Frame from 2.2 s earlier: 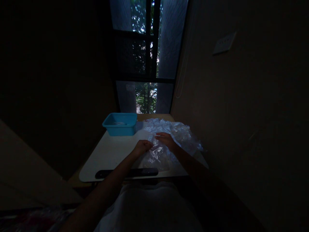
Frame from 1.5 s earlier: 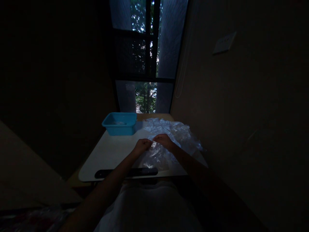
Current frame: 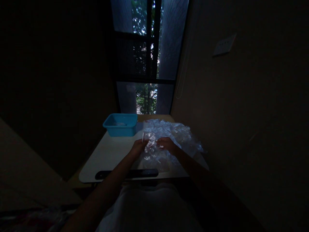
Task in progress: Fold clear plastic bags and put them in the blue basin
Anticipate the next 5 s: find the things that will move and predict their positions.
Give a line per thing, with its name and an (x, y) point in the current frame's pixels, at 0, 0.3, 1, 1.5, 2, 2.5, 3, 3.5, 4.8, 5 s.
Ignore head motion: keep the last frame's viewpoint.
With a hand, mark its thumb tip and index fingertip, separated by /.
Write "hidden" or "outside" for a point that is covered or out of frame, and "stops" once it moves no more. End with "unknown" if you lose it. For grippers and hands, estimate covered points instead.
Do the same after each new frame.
clear plastic bag: (151, 146) (149, 145) (151, 149) (149, 148) (148, 149) (147, 148) (150, 151) stops
right hand: (156, 142)/(157, 143) (157, 142)/(157, 143) (156, 142)/(156, 145) (154, 146)/(154, 148) (152, 148)/(152, 150) (153, 148)/(153, 148) (153, 146)/(156, 148) (153, 150)/(156, 150) (153, 149)/(156, 152) (152, 151)/(158, 154)

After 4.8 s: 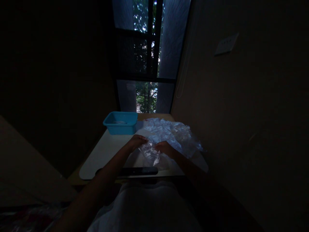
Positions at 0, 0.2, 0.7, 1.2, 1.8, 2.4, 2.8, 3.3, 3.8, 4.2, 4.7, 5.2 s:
clear plastic bag: (150, 151) (150, 151) (148, 149) (150, 148) (153, 143) (153, 141) (152, 144) (150, 132) (153, 125) stops
left hand: (149, 141)/(146, 142) (149, 139)/(146, 140) (148, 137)/(146, 136) (150, 138)/(149, 140) (151, 143)/(149, 145) (150, 142)/(148, 145) (148, 145)/(149, 146) (149, 129)/(149, 127) (151, 120)/(152, 120) stops
right hand: (153, 148)/(156, 150) (152, 149)/(158, 152) (151, 150)/(155, 154) (153, 145)/(155, 150) (156, 143)/(158, 147) (156, 143)/(158, 146) (159, 141)/(159, 143) (155, 130)/(155, 132) (157, 122)/(156, 124) stops

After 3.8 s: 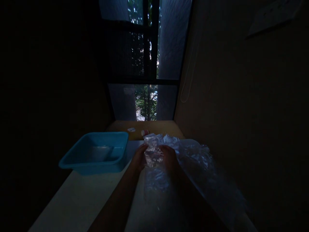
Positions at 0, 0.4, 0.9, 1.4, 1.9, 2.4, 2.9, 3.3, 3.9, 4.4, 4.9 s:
right hand: (161, 147)/(158, 149) (158, 149)/(157, 149) (160, 147)/(159, 149) (159, 148)/(158, 149) (161, 146)/(161, 148) (158, 149)/(158, 149) (156, 150)/(157, 151) (155, 151)/(157, 146) (155, 150)/(156, 148) (159, 148)/(158, 148) (160, 147)/(159, 149)

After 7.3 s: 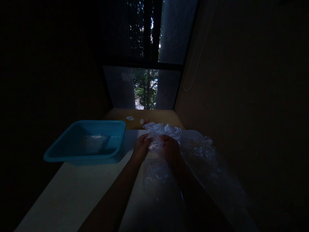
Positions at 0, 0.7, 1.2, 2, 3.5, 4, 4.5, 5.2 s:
clear plastic bag: (156, 142) (153, 140) (155, 136) (156, 141) (153, 144) (154, 142) (154, 142) (156, 139)
right hand: (163, 140)/(161, 138) (159, 139)/(162, 132) (161, 139)/(164, 132) unknown

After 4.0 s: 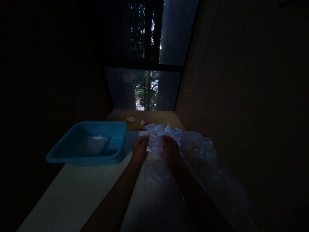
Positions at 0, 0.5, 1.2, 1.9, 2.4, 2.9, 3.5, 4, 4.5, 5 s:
left hand: (149, 137)/(150, 138) (149, 137)/(150, 139) (153, 138)/(153, 141) stops
right hand: (161, 140)/(161, 138) (158, 143)/(160, 135) (158, 142)/(164, 132) (161, 140)/(162, 143) stops

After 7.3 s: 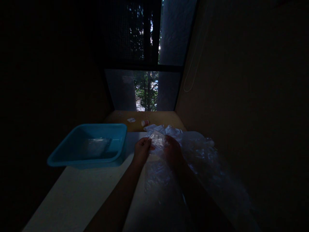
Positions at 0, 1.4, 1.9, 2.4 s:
clear plastic bag: (157, 142) (159, 144) (156, 152) (156, 150)

